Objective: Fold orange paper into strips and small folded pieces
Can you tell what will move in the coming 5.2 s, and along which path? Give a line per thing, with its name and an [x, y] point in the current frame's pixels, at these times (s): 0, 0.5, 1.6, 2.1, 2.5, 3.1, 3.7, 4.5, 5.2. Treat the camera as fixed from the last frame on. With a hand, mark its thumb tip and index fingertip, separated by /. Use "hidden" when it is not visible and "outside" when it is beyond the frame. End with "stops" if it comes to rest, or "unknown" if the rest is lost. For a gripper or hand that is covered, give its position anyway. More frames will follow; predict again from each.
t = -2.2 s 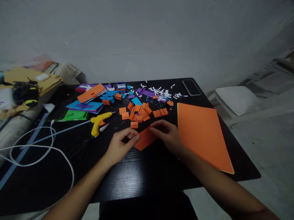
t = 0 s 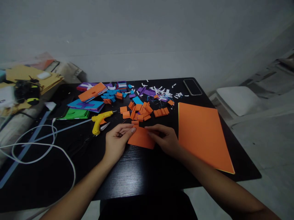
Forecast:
small orange paper piece: [142, 138] [143, 137] [140, 133] [139, 132] [139, 130] [143, 139] [142, 144] [144, 153] [145, 149]
left hand: [137, 129]/[133, 126] [135, 128]/[134, 129] [132, 126]/[132, 127] [130, 124]/[129, 124] [130, 124]/[129, 125] [133, 134]/[136, 134] [142, 133]/[137, 137] [144, 139]/[142, 142] [143, 135]/[142, 139]
right hand: [148, 133]/[144, 129] [148, 132]/[144, 128] [149, 128]/[148, 125] [149, 128]/[148, 124] [149, 127]/[150, 128] [149, 127]/[148, 130] [145, 133]/[146, 135] [144, 139]/[144, 141] [141, 140]/[143, 140]

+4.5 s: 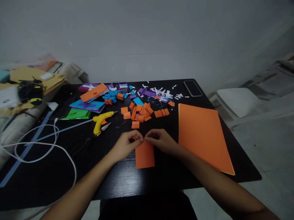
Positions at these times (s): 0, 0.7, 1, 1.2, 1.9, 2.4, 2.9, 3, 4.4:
small orange paper piece: [145, 153] [145, 149] [150, 147] [149, 139] [150, 129] [150, 128] [151, 132] [151, 134] [146, 143]
left hand: [144, 139]/[142, 142] [143, 136]/[143, 139] [138, 136]/[139, 138] [140, 133]/[139, 135] [142, 133]/[140, 136] [140, 131]/[140, 137] [141, 133]/[141, 139] [141, 133]/[140, 139] [140, 133]/[140, 132]
right hand: [144, 139]/[144, 141] [142, 140]/[143, 141] [145, 136]/[147, 138] [148, 129]/[150, 131] [155, 121]/[156, 122] [155, 122]/[156, 122] [155, 120]/[154, 122] [156, 121]/[155, 124] [145, 135]/[141, 131]

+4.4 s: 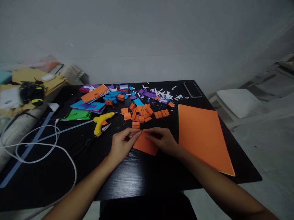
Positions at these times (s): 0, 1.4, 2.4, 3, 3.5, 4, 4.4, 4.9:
small orange paper piece: [146, 144] [140, 135] [139, 152] [147, 155] [145, 154] [144, 156] [140, 148] [147, 151]
left hand: [140, 134]/[140, 132] [132, 126]/[130, 129] [142, 138]/[142, 138] [143, 141]/[142, 145] [143, 140]/[142, 143] [143, 142]/[143, 145] [138, 135]/[138, 138] [142, 139]/[141, 142]
right hand: [145, 136]/[142, 131] [151, 127]/[152, 129] [144, 143]/[146, 144] [144, 142]/[145, 144] [144, 140]/[145, 142] [145, 142]/[146, 143] [149, 135]/[151, 136] [144, 139]/[145, 140]

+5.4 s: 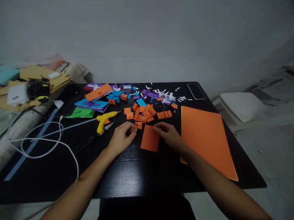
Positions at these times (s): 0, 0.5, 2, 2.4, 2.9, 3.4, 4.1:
small orange paper piece: [150, 138] [147, 138] [146, 139] [143, 137] [146, 136] [148, 138] [148, 138]
left hand: [135, 129]/[136, 130] [137, 132]/[142, 124] [139, 133]/[142, 127] [143, 134]/[140, 135] [144, 134]/[144, 129] [144, 134]/[145, 132] [145, 136]/[143, 136]
right hand: [153, 129]/[152, 128] [155, 136]/[149, 126] [153, 133]/[148, 129] [153, 140]/[146, 133] [152, 135]/[148, 133] [151, 135]/[146, 131] [147, 136]/[147, 132]

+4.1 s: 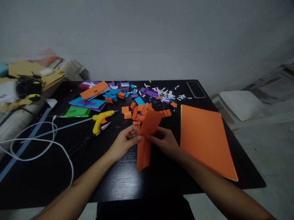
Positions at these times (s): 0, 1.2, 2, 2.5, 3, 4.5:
small orange paper piece: [147, 138] [146, 136] [151, 136] [150, 134] [151, 131] [149, 171]
left hand: [143, 137]/[141, 136] [142, 133]/[147, 143] [150, 141]/[146, 150] [146, 137]/[146, 148] [144, 137]/[150, 134] [145, 141]/[144, 143]
right hand: [146, 137]/[145, 132] [148, 135]/[149, 131] [151, 129]/[152, 131] [164, 115]/[164, 117] [158, 119]/[157, 119] [145, 141]/[146, 142]

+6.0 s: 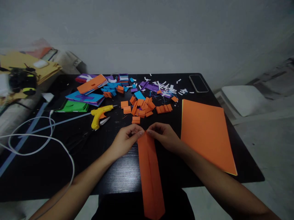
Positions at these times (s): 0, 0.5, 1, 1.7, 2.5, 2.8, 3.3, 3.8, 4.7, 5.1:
small orange paper piece: [149, 169] [149, 167] [142, 158] [143, 157] [147, 153] [145, 147] [145, 144] [143, 145] [141, 143] [141, 139]
left hand: [146, 131]/[144, 135] [144, 130]/[143, 132] [143, 129]/[143, 129] [143, 127]/[138, 136] [142, 128]/[138, 138] [141, 126]/[138, 135] [144, 129]/[144, 135] [142, 127]/[141, 134] [138, 127]/[136, 137] [139, 126]/[134, 137]
right hand: [146, 131]/[147, 133] [146, 129]/[148, 131] [145, 132]/[145, 123] [148, 127]/[150, 127] [146, 129]/[151, 133] [144, 136]/[145, 136] [145, 132]/[148, 134] [145, 133]/[146, 134] [145, 131]/[146, 134] [144, 133]/[148, 136]

